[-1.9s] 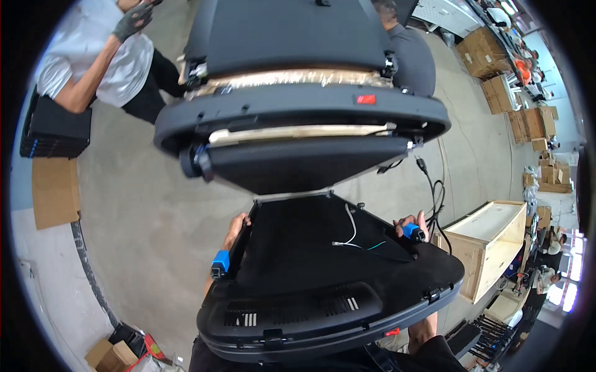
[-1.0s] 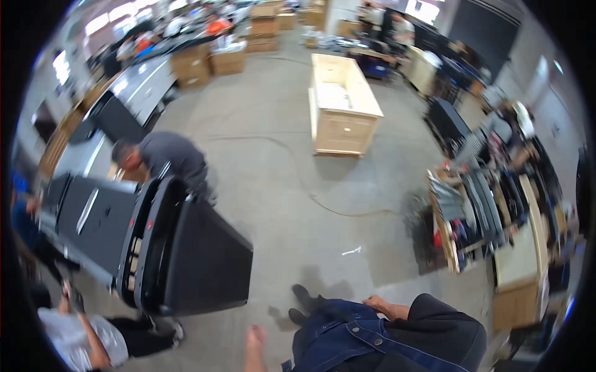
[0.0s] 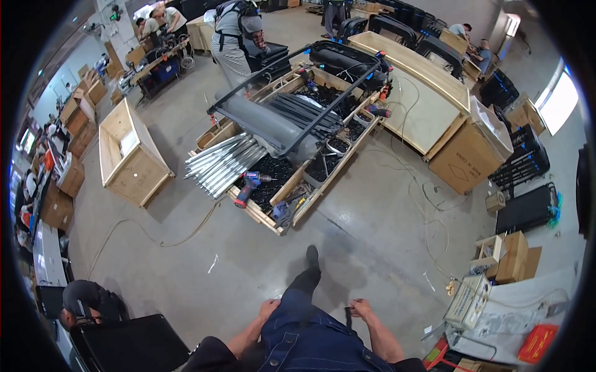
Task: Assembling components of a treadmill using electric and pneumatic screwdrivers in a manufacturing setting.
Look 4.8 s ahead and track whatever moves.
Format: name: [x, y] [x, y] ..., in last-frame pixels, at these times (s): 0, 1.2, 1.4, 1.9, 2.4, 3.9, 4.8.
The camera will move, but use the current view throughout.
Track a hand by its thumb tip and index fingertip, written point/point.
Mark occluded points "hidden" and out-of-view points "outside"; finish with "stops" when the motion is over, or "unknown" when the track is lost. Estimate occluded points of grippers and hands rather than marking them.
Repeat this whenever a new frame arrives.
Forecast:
dark gray support bar: hidden [309, 111] [310, 113] [321, 105] [379, 141] [364, 78] [351, 72]
left hand: [277, 299]/[278, 301] [375, 248]/[378, 249] [372, 226]/[374, 231] [353, 195]/[353, 200] [336, 147]/[338, 148] [336, 50]/[330, 56] [325, 58]/[320, 52]
right hand: [350, 300]/[351, 303] [323, 125]/[325, 120] [324, 126]/[328, 124] [339, 118]/[338, 121] [413, 136]/[411, 139] [396, 102]/[391, 105] [394, 84]/[390, 92]

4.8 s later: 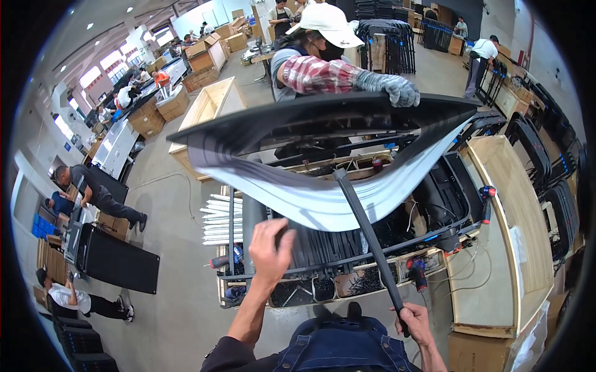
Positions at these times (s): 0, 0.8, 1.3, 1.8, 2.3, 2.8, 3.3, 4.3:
dark gray support bar: [372, 244] [331, 205] [333, 223] [337, 232] hidden hidden hidden hidden
treadmill deck with running belt: [321, 139] [318, 179] [308, 192] [315, 191] [323, 204] [324, 211] [321, 213] [333, 212]
left hand: [296, 233]/[290, 223] [283, 182]/[297, 183] [295, 204]/[304, 203] [295, 214]/[304, 214] [288, 253]/[298, 249] [290, 266]/[294, 270] [276, 273]/[287, 275] [222, 263]/[221, 257]
right hand: [402, 308]/[391, 310] [337, 225]/[337, 213] [334, 231]/[334, 224] [332, 231]/[330, 230] [457, 202]/[448, 209] [448, 211]/[450, 223] [446, 221]/[444, 227] [439, 219]/[443, 210]

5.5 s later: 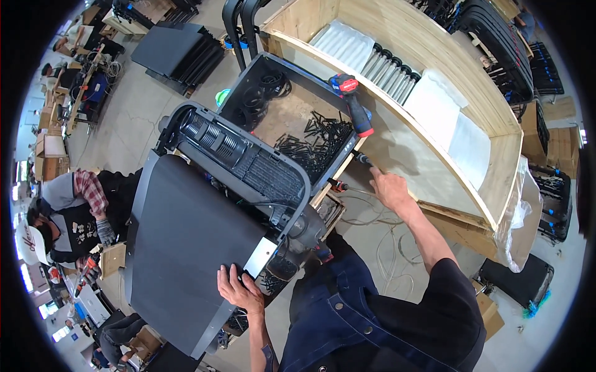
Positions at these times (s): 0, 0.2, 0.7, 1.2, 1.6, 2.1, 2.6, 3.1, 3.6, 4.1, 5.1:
treadmill deck with running belt: [191, 251] [188, 251] [187, 257] [187, 257] [187, 257] [187, 257] [187, 257] [187, 257] [187, 257] [187, 257] [185, 262]
black pneumatic screwdriver: [360, 158] [360, 158] [373, 146] [456, 169] [361, 303] [281, 360] [217, 362] [223, 340] [200, 356] [191, 362] outside
black bolt: hidden hidden hidden hidden hidden hidden [238, 342] [236, 341] [220, 325] hidden hidden
left hand: [242, 275]/[232, 266] [240, 276]/[230, 267] [253, 273]/[239, 265] [269, 313]/[262, 308] [240, 312]/[239, 314] [239, 317]/[235, 317] [237, 348]/[237, 339] [238, 346]/[235, 340] [218, 328]/[219, 325] [215, 325]/[227, 318] [207, 334]/[212, 322]
right hand: [370, 182]/[374, 176] [372, 181]/[380, 173] [364, 156]/[362, 150] [440, 147]/[437, 135] [369, 301]/[364, 274] [273, 356]/[272, 328] [212, 356]/[199, 335] [216, 327]/[208, 309] [201, 345]/[185, 328] [199, 345]/[183, 342] [210, 354]/[200, 356]

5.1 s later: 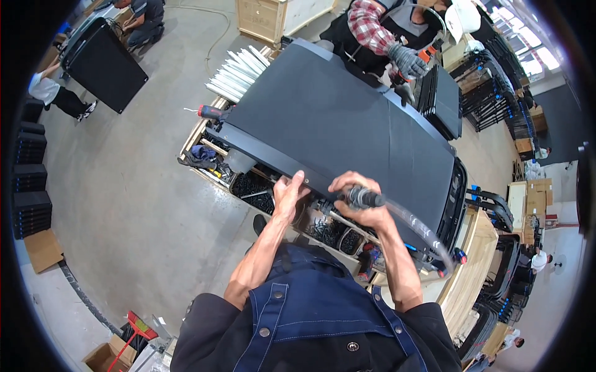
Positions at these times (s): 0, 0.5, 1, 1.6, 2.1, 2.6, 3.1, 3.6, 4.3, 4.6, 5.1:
black pneumatic screwdriver: [356, 196] [384, 186] [383, 189] [383, 189] [383, 189] [383, 189] [383, 189] [387, 184] [383, 185] [378, 189] [382, 185]
flat metal wrench: [256, 194] [256, 194] [264, 191] [262, 235] [296, 267] [330, 257] [324, 243] [320, 233] [323, 226] [326, 229] [326, 223]
small metal nut: hidden hidden hidden hidden [314, 230] [342, 251] hidden hidden hidden hidden hidden
left hand: [300, 172]/[301, 174] [302, 175]/[302, 176] [264, 195]/[262, 189] [267, 220]/[275, 209] [304, 236]/[306, 233] [335, 259]/[337, 248] [338, 245]/[337, 234] [334, 204]/[333, 206] [337, 202]/[337, 200] [343, 202]/[339, 196] [335, 205]/[338, 207]
right hand: [340, 202]/[340, 186] [356, 186]/[372, 159] [308, 225]/[308, 224] [289, 221]/[289, 219] [318, 231]/[317, 225] [344, 258]/[349, 253] [343, 243]/[343, 238] [363, 196]/[373, 164] [366, 197]/[379, 180] [360, 202]/[376, 184] [366, 196]/[380, 164]

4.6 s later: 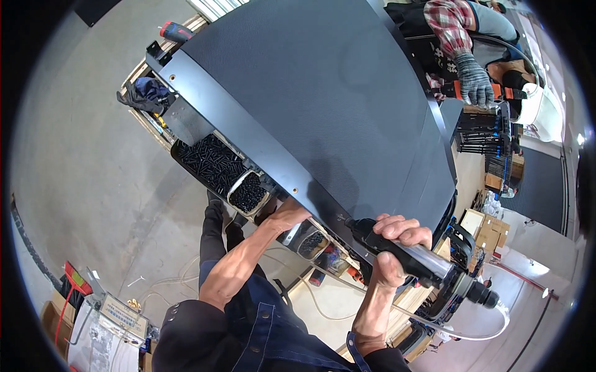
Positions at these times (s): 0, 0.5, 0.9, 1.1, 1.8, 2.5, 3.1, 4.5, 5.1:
black pneumatic screwdriver: [414, 260] [419, 250] [410, 253] [437, 270] [379, 325] [371, 285] [371, 285] [371, 285] hidden
flat metal wrench: [292, 233] [293, 225] [242, 181] [236, 180] hidden hidden [208, 164] stops
orange pneumatic screwdriver: hidden hidden hidden hidden [356, 272] [356, 272] [342, 276] [384, 360] [398, 347]
left hand: [323, 207]/[319, 193] [311, 207]/[314, 208] [229, 179]/[227, 175] [232, 174]/[233, 165] [296, 186]/[296, 182] [288, 180]/[283, 195] [280, 230]/[274, 229] [281, 210]/[284, 211] [329, 276]/[332, 273]
right hand: [377, 263]/[406, 238] [387, 253]/[419, 208] [379, 227]/[410, 215] [420, 247]/[444, 238] [373, 318]/[375, 320] [358, 295]/[357, 294] [337, 267]/[341, 264] [394, 360]/[399, 350] [402, 350]/[414, 331]

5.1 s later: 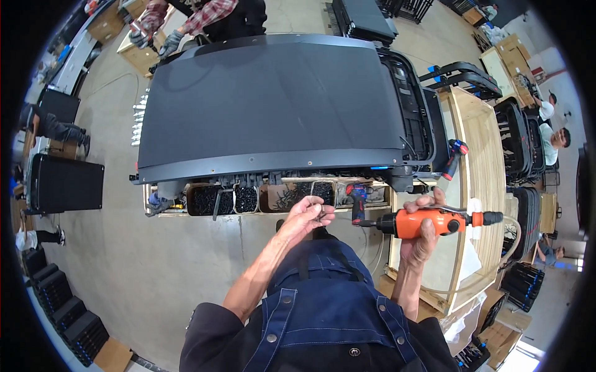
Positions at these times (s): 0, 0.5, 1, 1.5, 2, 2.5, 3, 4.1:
orange pneumatic screwdriver: [426, 222] [448, 194] [457, 184] [443, 152] [437, 145] [431, 145] [443, 178] [412, 186]
handful of black screws: [321, 213] [369, 205] [390, 188] [393, 181] [384, 188] [373, 196] [360, 205] [334, 200]
left hand: [318, 205]/[324, 202] [365, 196]/[371, 194] [384, 176]/[390, 176] [387, 166]/[396, 167] [344, 206]/[349, 213] [349, 210]/[358, 212] [352, 201]/[360, 200] [324, 183]/[337, 189]
right hand: [426, 222]/[436, 191] [445, 191]/[449, 175] [448, 179]/[457, 166] [420, 151]/[430, 134] [410, 154]/[419, 135] [406, 152]/[413, 133] [436, 180]/[439, 156] [406, 182]/[421, 162]

